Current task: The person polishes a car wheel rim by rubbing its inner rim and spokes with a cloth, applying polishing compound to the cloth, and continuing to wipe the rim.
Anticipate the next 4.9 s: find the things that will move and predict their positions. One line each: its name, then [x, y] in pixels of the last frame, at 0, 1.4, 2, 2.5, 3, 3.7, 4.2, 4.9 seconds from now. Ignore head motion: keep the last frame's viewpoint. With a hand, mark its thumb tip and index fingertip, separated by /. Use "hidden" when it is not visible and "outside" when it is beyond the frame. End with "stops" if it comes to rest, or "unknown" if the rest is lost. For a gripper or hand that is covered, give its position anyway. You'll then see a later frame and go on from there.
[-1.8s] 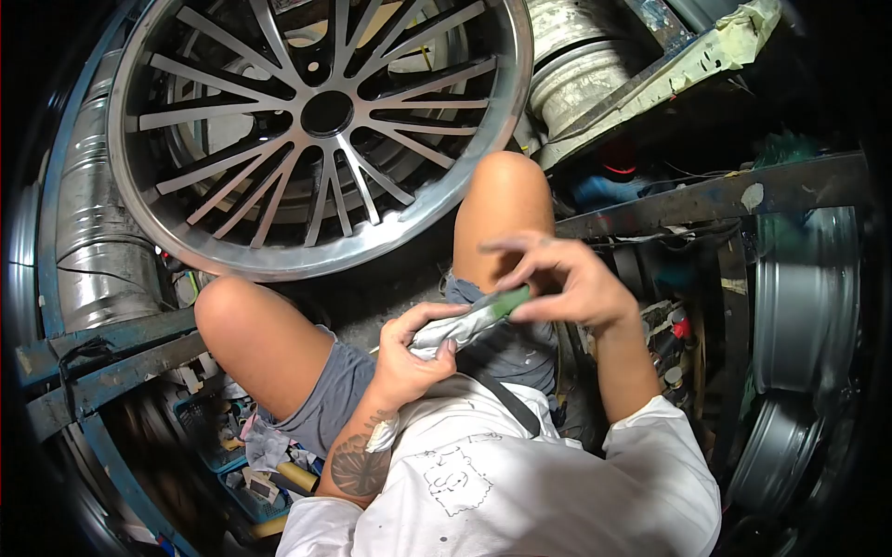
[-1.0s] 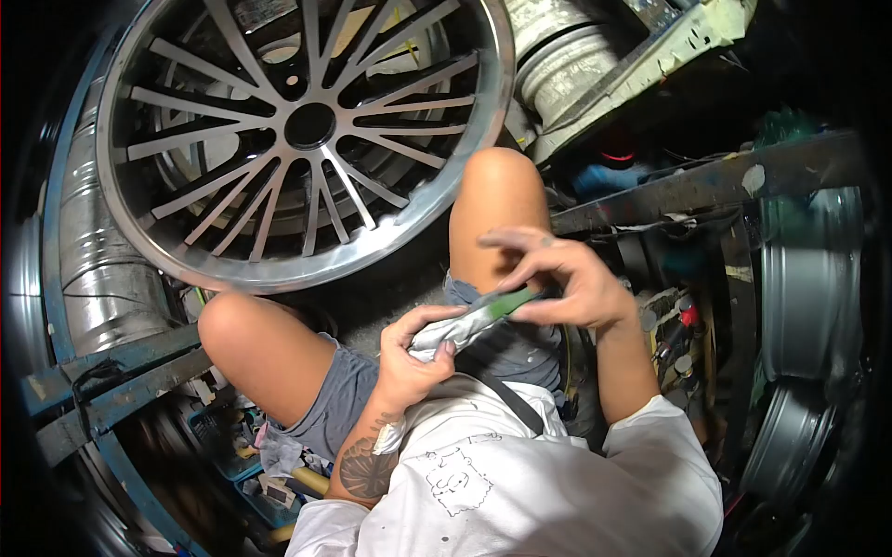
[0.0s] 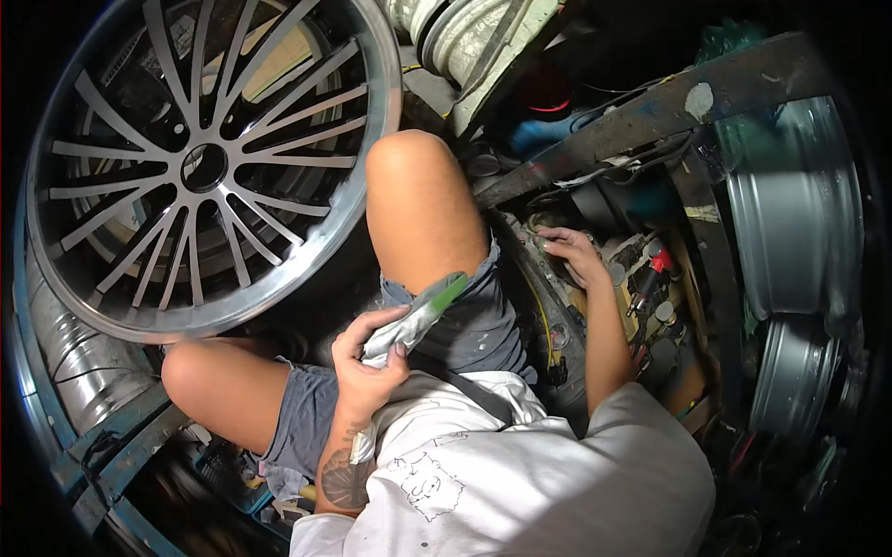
cloth-wrapped polishing tool with green tip: [415, 319] [363, 293] [328, 277] [352, 237] [338, 238] [314, 269] [315, 265] [317, 274]
left hand: [399, 347]/[400, 311] [357, 321]/[347, 304] [332, 323]/[325, 304] [350, 306]/[348, 304] [351, 306]/[348, 302] [348, 307]/[335, 297] [347, 318]/[334, 313] [345, 302]/[327, 289]
right hand: [545, 246]/[539, 234] [519, 272]/[515, 247] [315, 285]/[307, 257] [332, 237]/[326, 209] [314, 242]/[312, 212] [306, 284]/[295, 243] [310, 275]/[308, 245] [323, 280]/[308, 260]

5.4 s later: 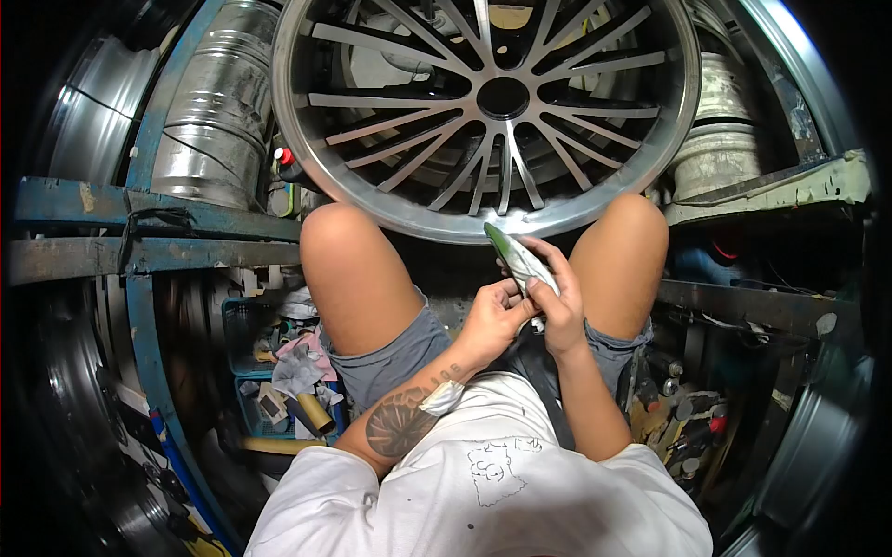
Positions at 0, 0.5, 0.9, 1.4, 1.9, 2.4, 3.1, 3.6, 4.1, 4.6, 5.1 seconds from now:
silver multi-spoke wheel rim: [502, 97] [502, 97] [502, 97] [496, 97] [500, 85] [498, 60] [499, 62] [507, 60] [516, 66] stops
cloth-wrapped polishing tool with green tip: [523, 269] [520, 253] [565, 227] [569, 227] [549, 222] [562, 185] [564, 182] [564, 179] [569, 170] [567, 174] [575, 165]
left hand: [540, 296]/[543, 286] [530, 287]/[532, 289] [474, 191]/[457, 203] outside outside outside outside outside outside outside outside
right hand: [531, 282]/[522, 243] [521, 272]/[516, 221] [562, 244]/[562, 197] [561, 227]/[561, 200] [548, 228]/[547, 205] [559, 193]/[560, 175] [569, 196]/[571, 185] [566, 188]/[571, 179] [575, 180]/[574, 170] [582, 184]/[569, 172] [583, 178]/[574, 165]

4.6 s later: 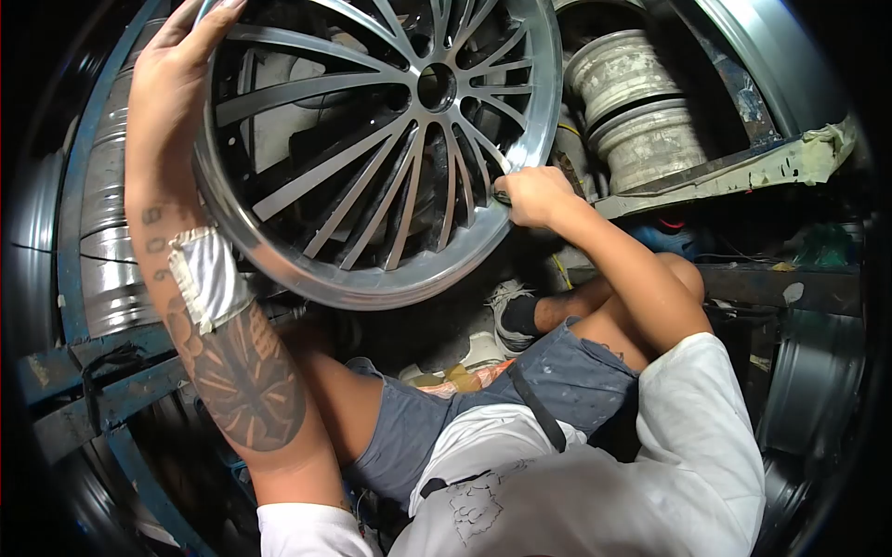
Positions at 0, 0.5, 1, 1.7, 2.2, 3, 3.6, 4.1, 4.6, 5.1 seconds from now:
silver multi-spoke wheel rim: [436, 88] [432, 91] [419, 91] [386, 80] [378, 79] [415, 78] [433, 88] [432, 85] [408, 76] [406, 73]
cloth-wrapped polishing tool with green tip: [503, 196] [511, 186] [496, 197] [498, 190] [503, 174] [501, 191] [502, 195] [497, 199] [501, 196] [501, 191]
left hand: [215, 9]/outside [212, 21]/[207, 2] [191, 35]/[191, 15] [205, 69]/[207, 3] [198, 73]/[209, 1] [215, 65]/[216, 8] [208, 74]/[203, 25] [212, 42]/[209, 16] [233, 29]/outside [237, 31]/outside
right hand: [522, 204]/[505, 193] [523, 200]/[509, 185] [509, 210]/[511, 207] [511, 194]/[508, 189] [511, 181]/[508, 176] [511, 199]/[511, 192] [514, 200]/[506, 192] [510, 209]/[507, 200] [508, 211]/[506, 198] [507, 201]/[510, 194]

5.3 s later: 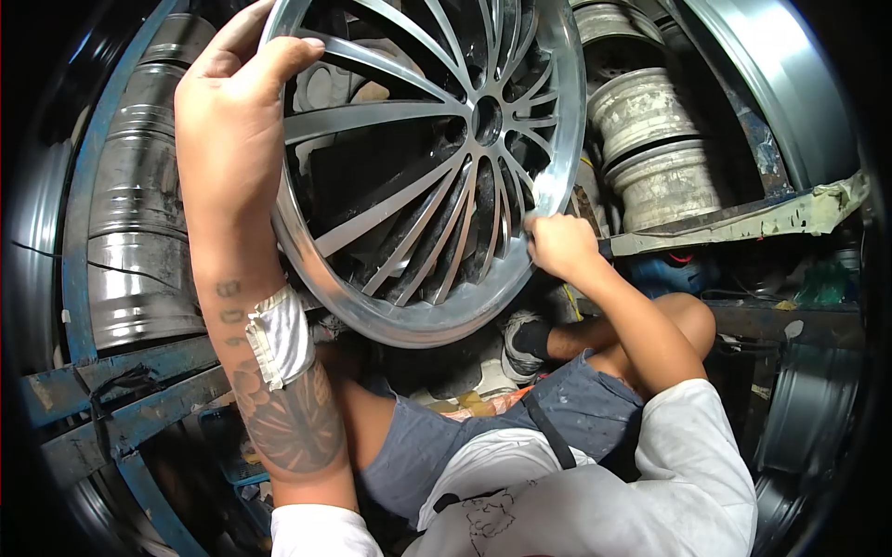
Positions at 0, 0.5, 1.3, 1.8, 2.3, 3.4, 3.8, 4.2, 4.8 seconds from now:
silver multi-spoke wheel rim: [486, 120] [483, 123] [473, 136] [471, 142] [462, 149] [457, 155] [486, 129] [523, 95] [533, 88]
cloth-wrapped polishing tool with green tip: [530, 230] [529, 235] [539, 230] [534, 241] [525, 249] [524, 246] [529, 236] [540, 228] [548, 213]
left hand: [342, 32]/outside [316, 45]/outside [289, 66]/outside [302, 56]/outside [312, 49]/outside [323, 24]/outside [356, 9]/outside [317, 26]/outside [328, 14]/outside
right hand: [536, 245]/[538, 233] [542, 249]/[538, 235] [546, 242]/[545, 233] [541, 255]/[542, 245] [535, 262]/[531, 246] [530, 256]/[534, 248] [535, 248]/[535, 236] [553, 248]/[546, 235] [559, 236]/[556, 228]

